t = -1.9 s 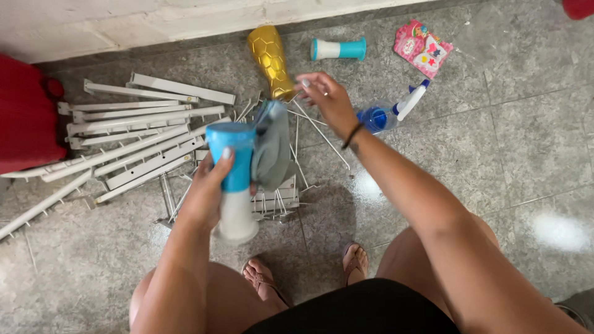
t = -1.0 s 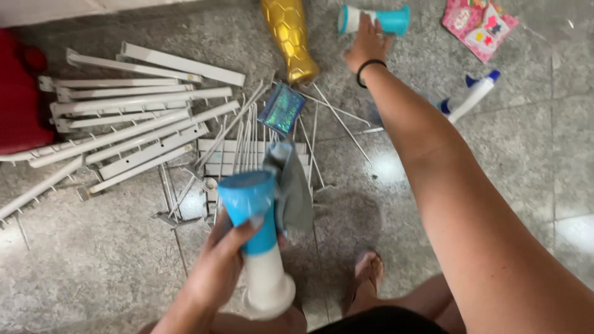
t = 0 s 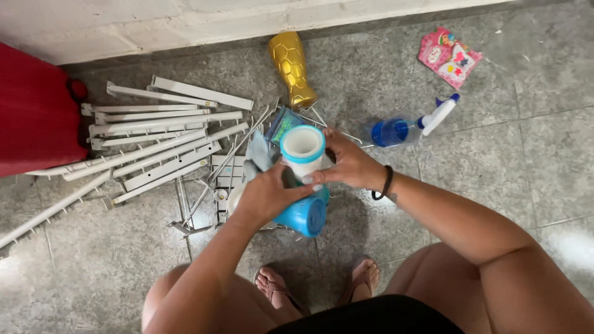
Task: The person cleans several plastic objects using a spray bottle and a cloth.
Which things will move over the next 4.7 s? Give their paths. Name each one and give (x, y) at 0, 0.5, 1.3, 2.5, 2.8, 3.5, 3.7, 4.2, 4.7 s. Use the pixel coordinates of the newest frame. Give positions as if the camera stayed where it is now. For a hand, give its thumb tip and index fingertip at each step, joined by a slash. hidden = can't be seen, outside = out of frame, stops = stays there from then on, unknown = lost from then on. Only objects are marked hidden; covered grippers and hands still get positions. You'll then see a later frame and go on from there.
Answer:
blue and white plastic horn in clear wrap: (283, 210) (296, 199) (304, 218) (312, 221) (305, 215) (299, 201) (304, 195) (316, 218) (304, 227)
teal and white plastic horn: (306, 165) (315, 168) (315, 177) (326, 184) (320, 175) (304, 155) (311, 152) (296, 161) (311, 183)
gray cleaning cloth: (260, 156) (261, 155) (348, 230) (363, 234) (355, 225) (349, 203) (354, 221) (337, 167) (342, 195)
spray bottle of blue cleaner: (408, 126) (408, 126) (445, 214) (471, 268) (428, 143) (415, 187) stops
left hand: (319, 193)/(293, 171) (323, 182)/(291, 152) (324, 194)/(329, 175) (337, 198)/(337, 193) (327, 185)/(335, 174) (314, 171)/(317, 157) (311, 170)/(314, 161) (329, 188)/(332, 176) (331, 201)/(330, 190)
right hand: (310, 186)/(303, 156) (426, 150)/(473, 105) (395, 165)/(376, 168) (423, 228)/(390, 198) (435, 110)/(445, 110) (395, 193)/(387, 169) (372, 248)/(372, 231) (301, 180)/(299, 133) (357, 204)/(332, 189)

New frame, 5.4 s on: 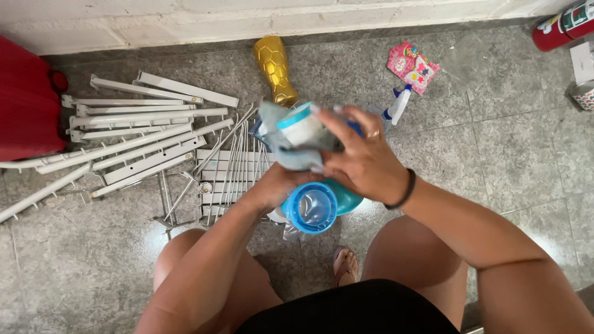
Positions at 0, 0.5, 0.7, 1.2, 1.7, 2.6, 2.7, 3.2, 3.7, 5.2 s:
blue and white plastic horn in clear wrap: (307, 207) (303, 203) (309, 198) (298, 211) (277, 178) (256, 164) (260, 165) (253, 172) (250, 155) (321, 207)
teal and white plastic horn: (316, 153) (321, 158) (316, 146) (319, 146) (331, 167) (302, 137) (302, 144) (296, 141) (278, 115) (349, 163)
gray cleaning cloth: (295, 144) (369, 115) (350, 117) (327, 156) (323, 200) (367, 136) (331, 99) (333, 210) (333, 145) (402, 154)
left hand: (325, 180)/(329, 161) (330, 172)/(333, 160) (328, 168)/(327, 159) (329, 169)/(328, 157) (297, 162)/(301, 126) (294, 145)/(291, 129) (295, 145)/(293, 128) (260, 160)/(259, 144) (267, 166)/(265, 148) (318, 160)/(310, 145)
right hand: (316, 176)/(319, 167) (418, 93)/(408, 91) (362, 155)/(320, 147) (311, 173)/(313, 130) (334, 163)/(325, 152) (358, 175)/(344, 147) (357, 173)/(350, 141) (331, 162)/(334, 159) (325, 147)/(327, 136) (414, 151)/(403, 128)

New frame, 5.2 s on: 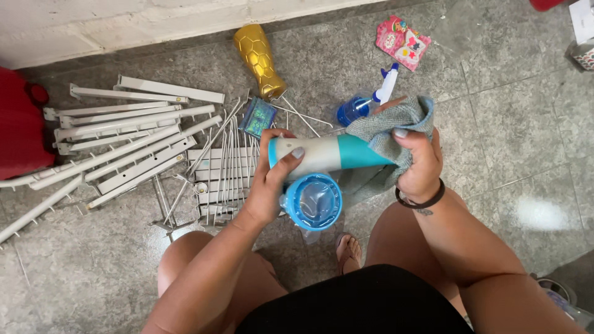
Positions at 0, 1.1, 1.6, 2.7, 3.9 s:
blue and white plastic horn in clear wrap: (311, 200) (303, 221) (291, 200) (288, 182) (258, 161)
teal and white plastic horn: (336, 153) (343, 191) (326, 161) (315, 125) (290, 117)
gray cleaning cloth: (390, 139) (347, 191) (374, 118) (338, 84) (316, 95)
left hand: (303, 153)/(295, 138) (318, 191)/(308, 119) (296, 159)/(295, 121) (280, 154)/(303, 157) (258, 129)/(271, 130)
right hand: (402, 135)/(390, 112) (340, 198)/(330, 190) (434, 108)/(377, 106) (347, 96)/(355, 87) (331, 93)/(316, 86)

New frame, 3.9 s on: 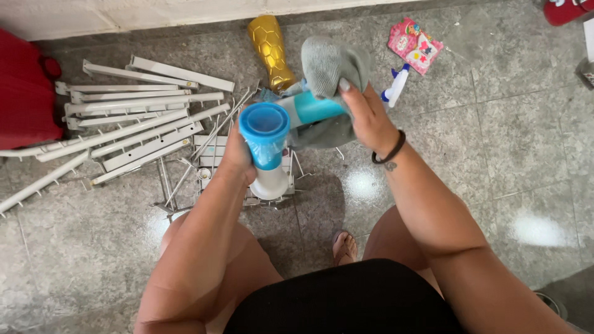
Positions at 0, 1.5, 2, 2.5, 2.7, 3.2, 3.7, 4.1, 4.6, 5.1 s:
blue and white plastic horn in clear wrap: (266, 150) (283, 153) (278, 146) (249, 157) (250, 155) (249, 158) (215, 139) (189, 148) (215, 154) (211, 177)
teal and white plastic horn: (302, 109) (267, 109) (310, 116) (297, 128) (297, 128) (291, 125) (240, 73) (218, 85) (260, 135) (270, 149)
gray cleaning cloth: (329, 88) (302, 98) (354, 80) (433, 71) (397, 133) (319, 156) (406, 95) (284, 128) (239, 76) (390, 99)
left hand: (269, 118)/(281, 121) (273, 114)/(275, 98) (272, 113)/(277, 102) (252, 118)/(291, 103) (254, 116)/(294, 105) (253, 118)/(267, 92) (197, 101)/(216, 81) (155, 106)/(188, 83) (211, 121)/(242, 97) (229, 136)/(254, 108)
right hand: (345, 87)/(330, 80) (296, 134)/(305, 134) (396, 97)/(384, 104) (497, 80)/(494, 111) (452, 168)/(431, 153) (330, 177)/(313, 146) (440, 91)/(444, 85) (305, 110)/(309, 123) (299, 127)/(281, 83) (404, 122)/(397, 120)

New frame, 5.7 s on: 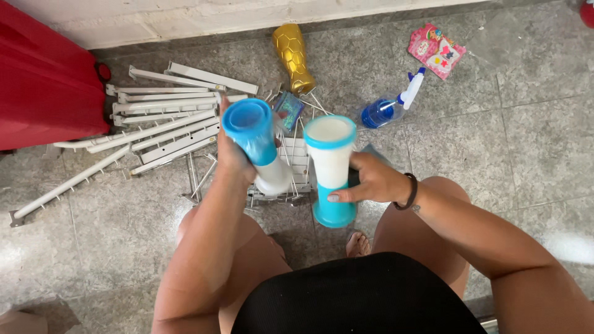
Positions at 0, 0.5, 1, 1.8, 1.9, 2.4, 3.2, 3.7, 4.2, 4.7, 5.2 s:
blue and white plastic horn in clear wrap: (259, 148) (292, 178) (307, 170) (295, 155) (293, 153) (292, 146) (294, 152) (298, 155) (297, 152) (273, 147) (265, 147)
teal and white plastic horn: (332, 174) (341, 169) (326, 151) (302, 144) (300, 143) (280, 106) (276, 103) (279, 103) (280, 101) (292, 130) (273, 97)
gray cleaning cloth: (367, 165) (361, 183) (364, 184) (344, 173) (333, 170) (324, 163) (334, 205) (338, 209) (350, 184) (356, 187) (317, 118)
left hand: (229, 104)/(276, 104) (312, 180)/(307, 160) (318, 143)/(332, 142) (310, 139)/(303, 142) (306, 137)/(301, 139) (303, 145)/(298, 141) (311, 140)/(296, 134) (316, 140)/(304, 135) (316, 136)/(308, 131) (274, 127)/(288, 119) (264, 123)/(285, 114)
right hand: (334, 202)/(318, 170) (341, 193)/(330, 164) (327, 162)/(327, 154) (326, 206)/(330, 132) (326, 203)/(335, 130) (337, 154)/(346, 133) (311, 193)/(314, 174) (314, 191)/(312, 174) (343, 146)/(349, 134) (357, 179)/(353, 154) (316, 183)/(294, 181)

